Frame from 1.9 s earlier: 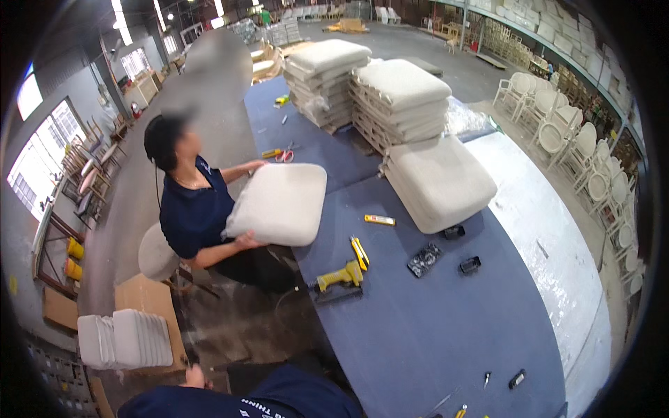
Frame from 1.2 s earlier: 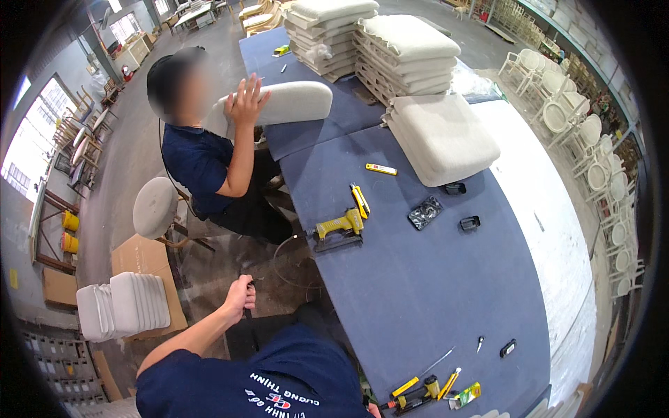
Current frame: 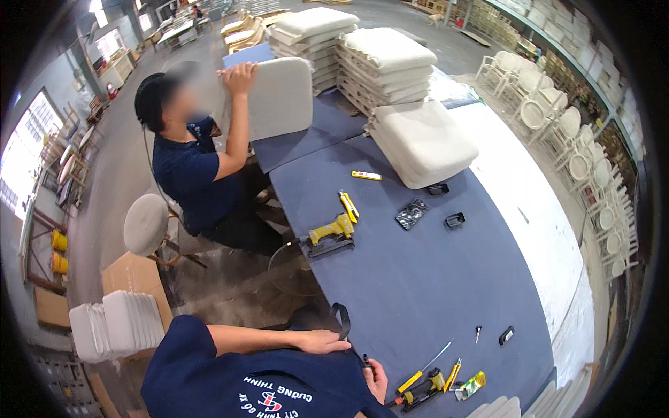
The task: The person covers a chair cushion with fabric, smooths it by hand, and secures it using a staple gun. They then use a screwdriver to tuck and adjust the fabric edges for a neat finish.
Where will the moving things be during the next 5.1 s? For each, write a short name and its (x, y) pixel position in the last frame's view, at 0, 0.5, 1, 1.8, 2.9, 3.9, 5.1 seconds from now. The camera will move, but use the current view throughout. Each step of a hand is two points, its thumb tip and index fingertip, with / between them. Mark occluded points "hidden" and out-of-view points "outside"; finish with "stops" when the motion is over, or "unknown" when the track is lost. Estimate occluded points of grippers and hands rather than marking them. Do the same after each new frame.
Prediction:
left hand: (348, 345)/(337, 349) (357, 338)/(336, 345) (358, 342)/(342, 353) (360, 349)/(344, 349) (361, 355)/(346, 350) (365, 356)/(346, 352) (370, 330)/(395, 308)
right hand: (367, 369)/(367, 362) (355, 365)/(354, 360) (359, 365)/(355, 359) (360, 364)/(358, 357) (360, 366)/(363, 355) (360, 366)/(366, 355) (366, 404)/(349, 406)

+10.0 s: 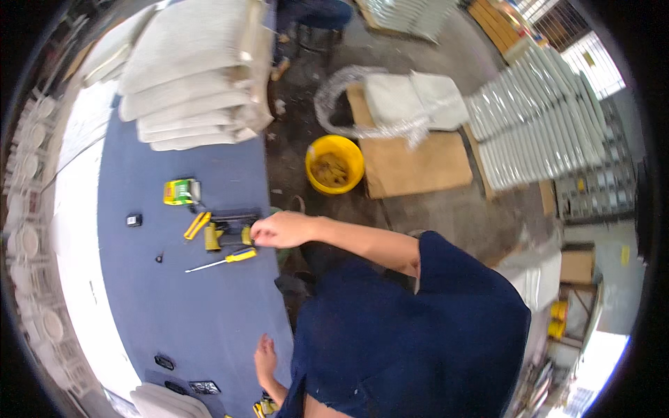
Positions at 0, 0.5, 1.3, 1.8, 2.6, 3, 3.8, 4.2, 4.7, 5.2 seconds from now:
light grey fabric-covered chair cushion: (393, 101) (393, 101) (393, 101) (402, 97) (402, 66) (304, 168) (211, 413) (199, 411) (190, 388) (159, 407)
left hand: (270, 342)/(264, 335) (243, 158)/(241, 131) (217, 61)/(194, 45) (200, 54)/(172, 45) (260, 63)/(239, 44) (217, 215)/(237, 187) (283, 417)/outside (265, 409)/outside (250, 406)/(242, 417) (204, 387)/(173, 392)
right hand: (264, 244)/(261, 238) (413, 269)/(409, 270) (385, 131)/(393, 118) (394, 129)/(395, 112) (454, 52)/(452, 42) (470, 54)/(445, 4) (159, 372)/(167, 369) (156, 351)/(151, 355) (148, 325)/(148, 311) (183, 392)/(168, 376)

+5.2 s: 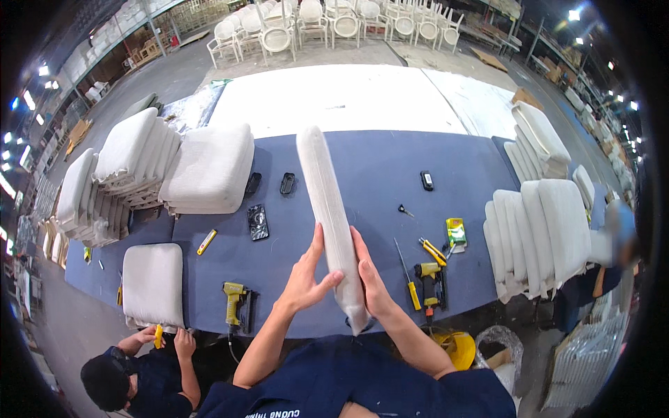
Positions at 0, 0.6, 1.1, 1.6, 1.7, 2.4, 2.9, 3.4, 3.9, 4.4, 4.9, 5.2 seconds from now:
light grey fabric-covered chair cushion: (331, 219) (362, 187) (358, 190) (351, 229) (354, 232) (355, 237) (343, 232) (350, 240) (393, 261) (375, 245) (337, 230) (320, 218)
left hand: (340, 275)/(317, 226) (359, 253)/(352, 225) (359, 256)/(341, 217) (347, 311)/(330, 264) (325, 307)/(328, 264) (323, 309)/(329, 287) (284, 254)/(314, 262) (328, 262)/(341, 266) (338, 277)/(335, 270) (365, 268)/(362, 249) (314, 264)/(313, 243) (305, 270)/(290, 243)
right hand: (360, 262)/(349, 232) (366, 241)/(380, 208) (380, 227)/(370, 231) (362, 274)/(356, 296) (373, 271)/(362, 288) (347, 313)/(356, 300) (349, 280)/(348, 283) (331, 261)/(332, 243) (404, 269)/(426, 244) (396, 259)/(410, 235) (343, 255)/(356, 228) (318, 255)/(335, 226)

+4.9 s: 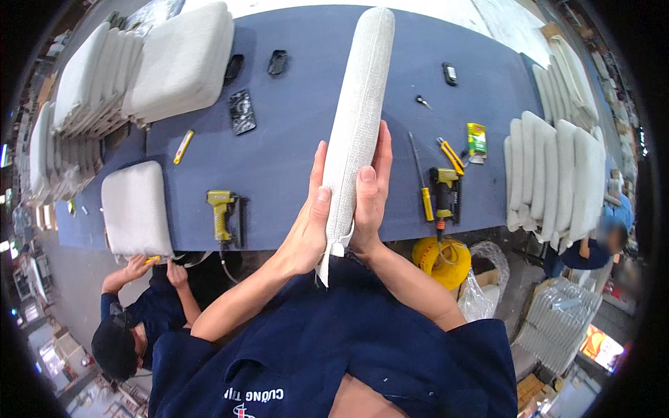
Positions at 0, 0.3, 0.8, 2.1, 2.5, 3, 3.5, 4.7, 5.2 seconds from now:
light grey fabric-covered chair cushion: (356, 131) (332, 113) (293, 128) (320, 173) (316, 172) (317, 170) (317, 170) (328, 153) (362, 84)
left hand: (324, 185)/(317, 146) (310, 195)/(283, 147) (246, 180)/(229, 141) (279, 230)/(272, 221) (284, 231)/(277, 221) (278, 235)/(271, 226) (283, 236)/(273, 225) (260, 201)/(273, 201) (367, 187)/(359, 122)
right hand: (365, 169)/(381, 126) (328, 168)/(350, 123) (340, 204)/(335, 188) (397, 214)/(395, 221) (269, 251)/(258, 223) (262, 248)/(255, 224) (296, 224)/(293, 198) (409, 146)/(418, 159) (367, 130)/(402, 112)

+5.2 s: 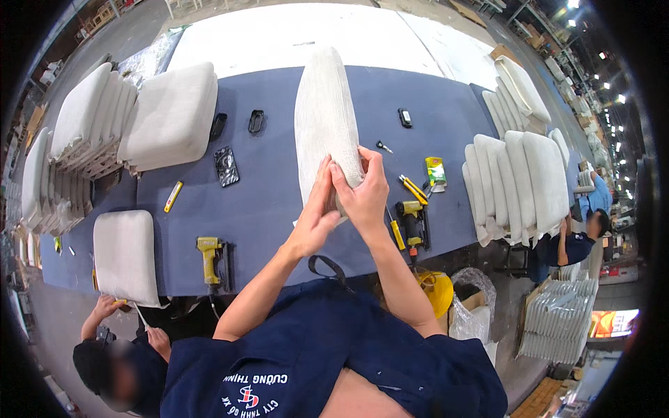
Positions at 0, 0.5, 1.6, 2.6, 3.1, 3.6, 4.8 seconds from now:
light grey fabric-covered chair cushion: (326, 131) (312, 133) (316, 131) (254, 207) (266, 208) (331, 200) (372, 259)
left hand: (338, 213)/(326, 161) (296, 206)/(307, 180) (317, 193)/(309, 186) (214, 206)/(196, 146) (144, 224)/(161, 215) (251, 187)/(242, 144) (399, 289)/(418, 238)
right hand: (333, 166)/(358, 149) (325, 205)/(335, 170) (330, 190)/(339, 188) (339, 224)/(341, 208) (344, 204)/(364, 175) (359, 222)/(368, 180) (414, 278)/(407, 266)

